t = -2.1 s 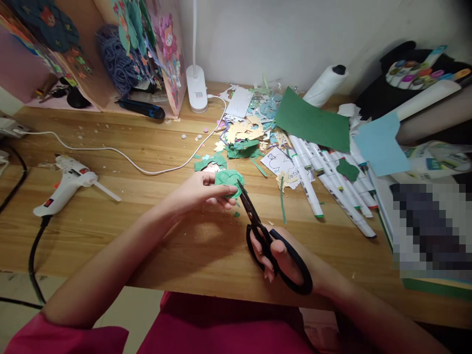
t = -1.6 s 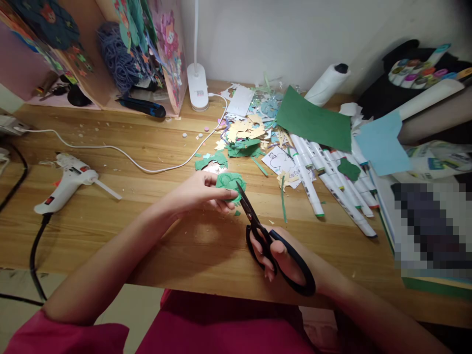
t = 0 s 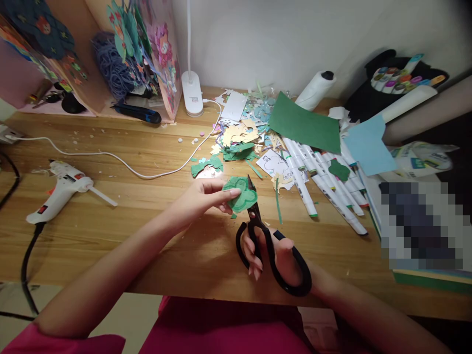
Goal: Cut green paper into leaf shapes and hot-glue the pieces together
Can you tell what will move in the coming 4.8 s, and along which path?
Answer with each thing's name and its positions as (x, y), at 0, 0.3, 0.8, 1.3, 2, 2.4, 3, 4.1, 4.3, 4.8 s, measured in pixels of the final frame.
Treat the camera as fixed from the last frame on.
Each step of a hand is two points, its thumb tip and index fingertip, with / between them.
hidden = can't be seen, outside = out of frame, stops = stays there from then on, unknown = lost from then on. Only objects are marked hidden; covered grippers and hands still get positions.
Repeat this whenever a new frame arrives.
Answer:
green paper leaf cutout: (240, 195) (246, 196) (244, 194) (240, 192) (233, 198) (231, 199) (227, 198) (210, 174) (190, 190) (184, 238)
black scissors: (263, 236) (263, 235) (265, 235) (264, 232) (263, 232) (263, 234) (264, 236) (276, 202) (293, 186) (300, 193)
left hand: (243, 193)/(242, 203) (247, 197)/(247, 209) (245, 195)/(244, 208) (241, 189)/(238, 201) (240, 193)/(236, 202) (239, 193)/(231, 203) (237, 192)/(224, 201) (220, 172)/(214, 172) (203, 189)/(199, 191) (189, 230)/(186, 220)
right hand: (293, 244)/(250, 250) (288, 238)/(249, 251) (281, 236)/(252, 249) (270, 240)/(254, 250) (292, 239)/(252, 250) (280, 239)/(254, 251) (270, 243)/(258, 251) (263, 202)/(273, 212) (285, 190)/(296, 191) (245, 242)/(227, 205)

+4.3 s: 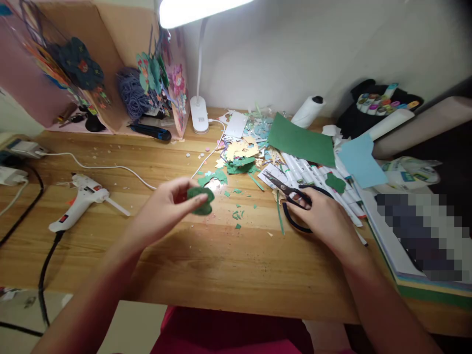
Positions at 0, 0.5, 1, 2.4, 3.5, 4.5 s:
green paper leaf cutout: (201, 201) (194, 246) (203, 230) (213, 225) (212, 228) (216, 221)
white hot glue gun: (86, 197) (86, 197) (86, 197) (86, 197) (248, 230) (278, 233)
left hand: (212, 200)/(208, 201) (198, 238)/(195, 229) (207, 226)/(197, 215) (209, 233)/(210, 219) (244, 265)/(236, 273) (223, 232)/(222, 238)
right hand: (287, 202)/(297, 203) (250, 252)/(232, 216) (245, 216)/(239, 187) (249, 212)/(238, 199) (246, 266)/(220, 249) (265, 247)/(267, 271)

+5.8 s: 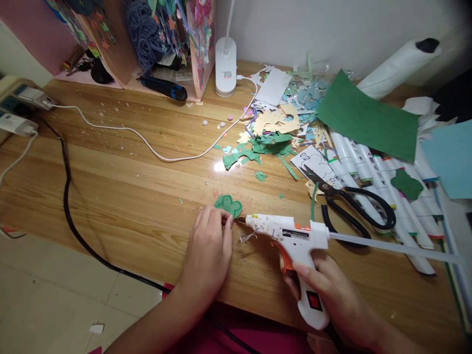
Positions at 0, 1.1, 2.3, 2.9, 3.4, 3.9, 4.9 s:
white hot glue gun: (296, 244) (292, 243) (292, 243) (300, 240) (309, 239) (312, 236) (376, 234)
left hand: (228, 220)/(232, 224) (227, 221)/(231, 224) (228, 221)/(231, 224) (227, 219)/(231, 224) (230, 223)/(231, 224) (233, 222)/(233, 224) (223, 206)/(217, 212)
right hand: (288, 258)/(291, 278) (285, 254)/(285, 272) (287, 255)/(281, 263) (289, 253)/(285, 268) (295, 251)/(294, 277) (298, 249)/(303, 288) (324, 227)/(309, 245)

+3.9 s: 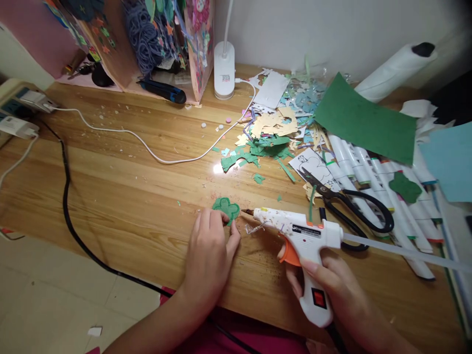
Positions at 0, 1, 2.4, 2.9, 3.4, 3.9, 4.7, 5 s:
green paper leaf cutout: (226, 209) (221, 209) (229, 194) stops
white hot glue gun: (305, 240) (332, 220) (322, 233) (329, 234) (329, 229) (325, 229) (284, 231) (281, 228)
left hand: (231, 225)/(230, 227) (220, 209)/(214, 214) (233, 204)/(233, 205) (233, 206)/(231, 206) (232, 208)/(230, 208) (231, 206)/(230, 210) (228, 202)/(229, 208) (228, 201)/(229, 208)
right hand: (294, 252)/(299, 292) (320, 231)/(306, 248) (306, 242)/(286, 245) (312, 243)/(288, 250) (310, 238)/(288, 245) (305, 241)/(289, 257) (273, 244)/(282, 278) (271, 242)/(281, 277)

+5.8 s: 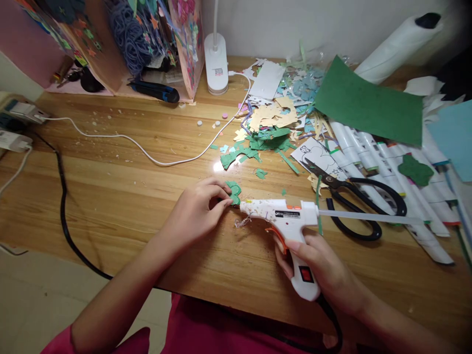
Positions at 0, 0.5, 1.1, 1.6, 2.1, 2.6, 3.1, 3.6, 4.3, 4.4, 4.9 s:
white hot glue gun: (288, 223) (290, 224) (295, 225) (298, 226) (328, 218) (337, 214) (312, 210) (296, 209) (297, 209) (296, 209) (300, 208)
left hand: (231, 199)/(233, 207) (229, 203)/(234, 207) (228, 203)/(233, 207) (229, 203)/(233, 206) (228, 194)/(232, 199) (238, 193)/(236, 193) stops
right hand: (280, 236)/(293, 273) (283, 237)/(293, 272) (286, 239)/(296, 275) (290, 239)/(299, 278) (319, 232)/(298, 240) (327, 227)/(308, 242) (301, 223)/(298, 252) (287, 220)/(283, 235) (289, 219)/(290, 245) (289, 219)/(291, 245) (294, 216)/(297, 249)

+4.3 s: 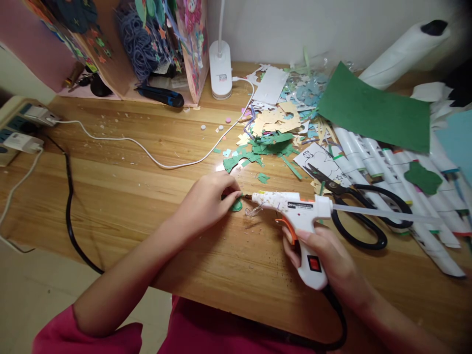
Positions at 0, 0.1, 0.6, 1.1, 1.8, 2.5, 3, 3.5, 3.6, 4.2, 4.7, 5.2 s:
white hot glue gun: (299, 215) (298, 216) (302, 214) (312, 212) (333, 211) (327, 217) (324, 224) (322, 228) (317, 230) (305, 230) stops
left hand: (238, 193)/(241, 198) (238, 193)/(241, 198) (237, 195)/(240, 197) (237, 196)/(239, 198) (230, 188)/(227, 181) (241, 205)/(238, 203) (242, 206)/(240, 205) stops
right hand: (291, 225)/(291, 251) (291, 225)/(292, 251) (296, 222)/(298, 256) (306, 219)/(306, 258) (319, 220)/(311, 248) (311, 228)/(298, 233) (305, 236)/(303, 260) (304, 241)/(305, 271) (302, 242)/(306, 274) (296, 245)/(300, 266) stops

